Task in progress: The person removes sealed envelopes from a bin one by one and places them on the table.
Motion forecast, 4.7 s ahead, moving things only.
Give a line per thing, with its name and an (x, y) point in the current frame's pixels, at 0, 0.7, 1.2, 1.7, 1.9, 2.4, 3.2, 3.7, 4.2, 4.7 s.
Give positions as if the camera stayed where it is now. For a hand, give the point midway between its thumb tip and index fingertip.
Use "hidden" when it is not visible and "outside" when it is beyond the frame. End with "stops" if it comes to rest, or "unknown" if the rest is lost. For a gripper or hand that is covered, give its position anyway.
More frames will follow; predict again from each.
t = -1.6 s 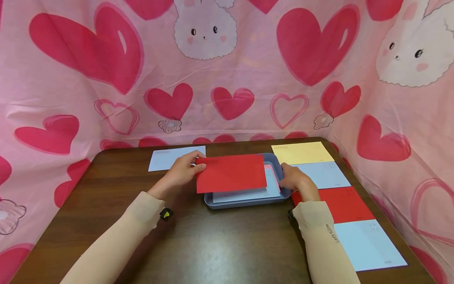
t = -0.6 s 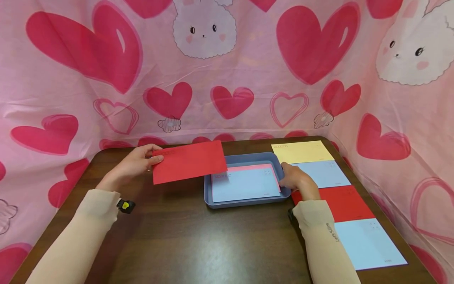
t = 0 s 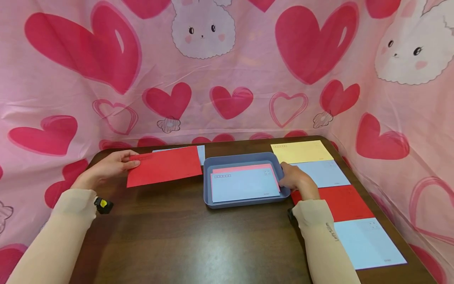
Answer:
red envelope: (165, 166) (169, 180) (171, 182) (171, 181) (171, 181) (172, 182) (161, 183) stops
left hand: (139, 162) (148, 173) (149, 174) (148, 173) (148, 174) (147, 172) (204, 159) (222, 174) (221, 180) (223, 182)

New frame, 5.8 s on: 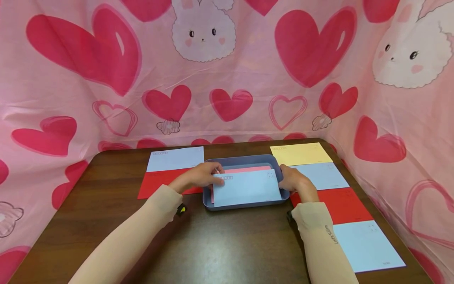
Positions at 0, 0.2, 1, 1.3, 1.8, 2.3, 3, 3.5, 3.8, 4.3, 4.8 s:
light blue envelope: (246, 188) (246, 188) (239, 178) (234, 175) (214, 168) (187, 169) (162, 191) (166, 204) (169, 208) (170, 213) (169, 214)
left hand: (223, 181) (223, 181) (217, 170) (211, 167) (190, 161) (162, 163) (137, 183) (141, 195) (143, 201) stops

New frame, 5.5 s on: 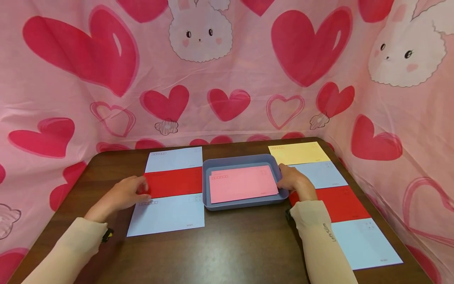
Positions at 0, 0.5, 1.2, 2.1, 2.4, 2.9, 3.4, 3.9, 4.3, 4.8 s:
left hand: (146, 197) (182, 172) (222, 179) (223, 181) (223, 182) (224, 183) (225, 181) (223, 180) (220, 183) (219, 178)

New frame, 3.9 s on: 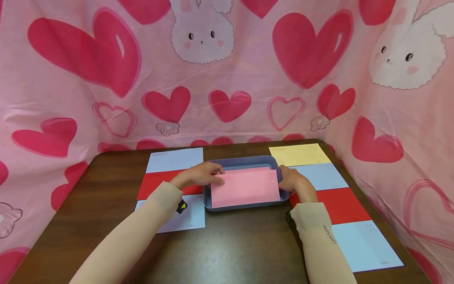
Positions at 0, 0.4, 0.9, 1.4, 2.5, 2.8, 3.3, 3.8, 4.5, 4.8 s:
pink envelope: (245, 189) (244, 188) (243, 185) (240, 182) (199, 182) (186, 185) (165, 201) (157, 222) (160, 244) (158, 252)
left hand: (224, 181) (221, 184) (220, 179) (216, 175) (174, 175) (160, 178) (139, 192) (131, 211) (131, 234) (126, 242)

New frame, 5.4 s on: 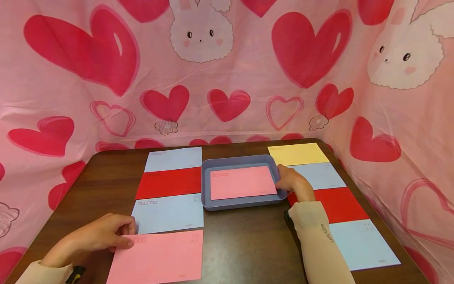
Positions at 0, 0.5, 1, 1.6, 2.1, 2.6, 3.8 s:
pink envelope: (157, 257) (158, 255) (158, 254) (160, 254) (167, 254) stops
left hand: (128, 244) (128, 245) (127, 244) (129, 240) (145, 195) (184, 170) (221, 177)

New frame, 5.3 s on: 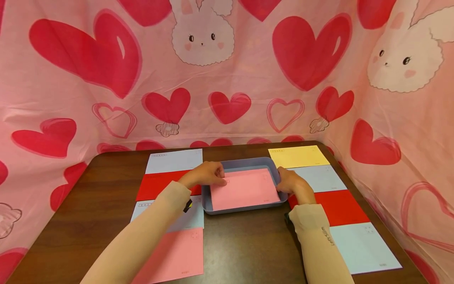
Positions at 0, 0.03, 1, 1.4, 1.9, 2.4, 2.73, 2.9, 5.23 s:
pink envelope: (244, 189) (244, 189) (243, 188) (242, 184) (241, 183) (230, 179) (217, 172) (207, 167) (112, 167)
left hand: (223, 182) (223, 182) (217, 186) (216, 179) (215, 178) (206, 171) (191, 164) (180, 161) (76, 156)

